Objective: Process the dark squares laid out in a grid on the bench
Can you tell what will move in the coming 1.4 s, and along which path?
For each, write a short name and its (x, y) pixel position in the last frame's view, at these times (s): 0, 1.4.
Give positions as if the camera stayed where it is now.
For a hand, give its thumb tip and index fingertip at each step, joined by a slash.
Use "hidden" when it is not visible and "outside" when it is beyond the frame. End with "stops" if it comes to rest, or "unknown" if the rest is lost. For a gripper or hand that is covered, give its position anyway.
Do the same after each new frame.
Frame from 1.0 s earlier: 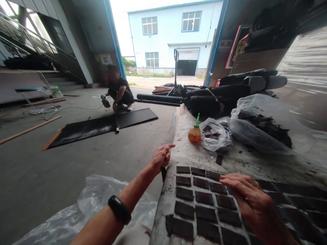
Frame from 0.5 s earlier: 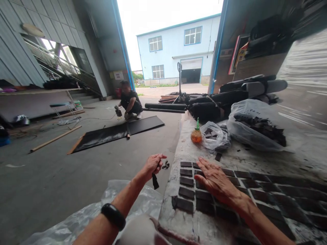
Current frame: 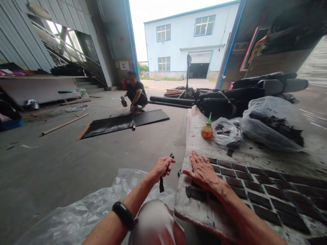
bunch of dark fabric pieces: (162, 182) (143, 204)
left hand: (174, 160)/(174, 162) (160, 172)/(161, 176)
right hand: (185, 168)/(188, 156) (191, 191)/(189, 186)

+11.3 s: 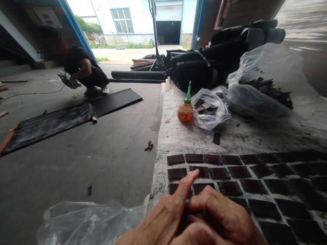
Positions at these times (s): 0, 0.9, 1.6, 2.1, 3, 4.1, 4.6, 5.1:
dark square patch: hidden (202, 180) (195, 170) (194, 171) (198, 170) hidden hidden hidden
left hand: (197, 238)/(192, 179) (183, 182)/(184, 191) (187, 184)/(195, 174) (189, 185)/(193, 173) (187, 185)/(194, 171) (160, 146)/(177, 146) (161, 148)/(180, 148) (189, 162)/(189, 166)
right hand: (192, 222)/(186, 216) (205, 180)/(207, 184) (199, 171)/(200, 174) (198, 170)/(201, 176) (218, 168)/(206, 164) (174, 185)/(171, 179) (173, 171)/(164, 172) (187, 162)/(183, 167)

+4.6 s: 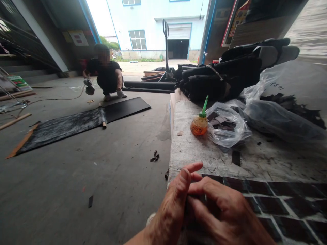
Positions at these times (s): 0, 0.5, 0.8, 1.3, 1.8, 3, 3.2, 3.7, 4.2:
dark square patch: hidden (211, 193) (211, 183) (209, 178) (217, 177) stops
left hand: (183, 169)/(199, 167) (213, 188)/(211, 191) (207, 180)/(209, 187) (195, 191)/(208, 181) (197, 190)/(209, 190) (217, 195)/(231, 185) (211, 192)/(230, 183) (213, 195)/(227, 186) unknown
right hand: (194, 198)/(183, 198) (211, 189)/(204, 192) (214, 180)/(213, 187) (213, 177)/(215, 183) (232, 171)/(238, 178) (239, 176)/(240, 182) (241, 176)/(240, 182) (269, 186)/(245, 176) (262, 186)/(244, 182)

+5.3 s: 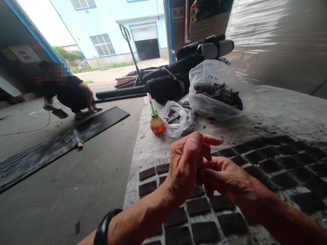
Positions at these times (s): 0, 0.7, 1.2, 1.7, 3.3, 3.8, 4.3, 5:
bunch of dark fabric pieces: (199, 177) (183, 175) (175, 174) hidden hidden hidden hidden hidden
dark square patch: hidden (199, 172) (193, 175) (185, 177) stops
left hand: (198, 132)/(224, 146) (191, 173)/(191, 160) (169, 174)/(177, 172) (166, 205)/(174, 208) (168, 203)/(184, 181) (168, 198)/(182, 181) (165, 188)/(178, 174) (177, 185)/(179, 170)
right hand: (195, 174)/(193, 177) (202, 175)/(208, 180) (195, 175)/(200, 180) (189, 178)/(195, 185) (193, 170)/(195, 175) (199, 186)/(187, 182) (188, 185)/(178, 177) (193, 201)/(193, 198)

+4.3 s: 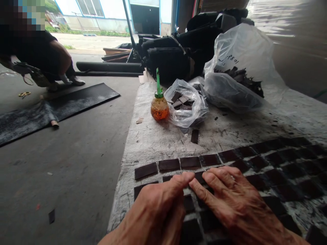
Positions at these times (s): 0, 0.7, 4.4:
dark square patch: hidden (220, 209) (216, 200)
left hand: (180, 201)/(196, 178) (209, 204)/(202, 175) (209, 239)/(213, 214)
right hand: (208, 193)/(190, 178) (224, 222)/(217, 214) (246, 236)/(221, 212)

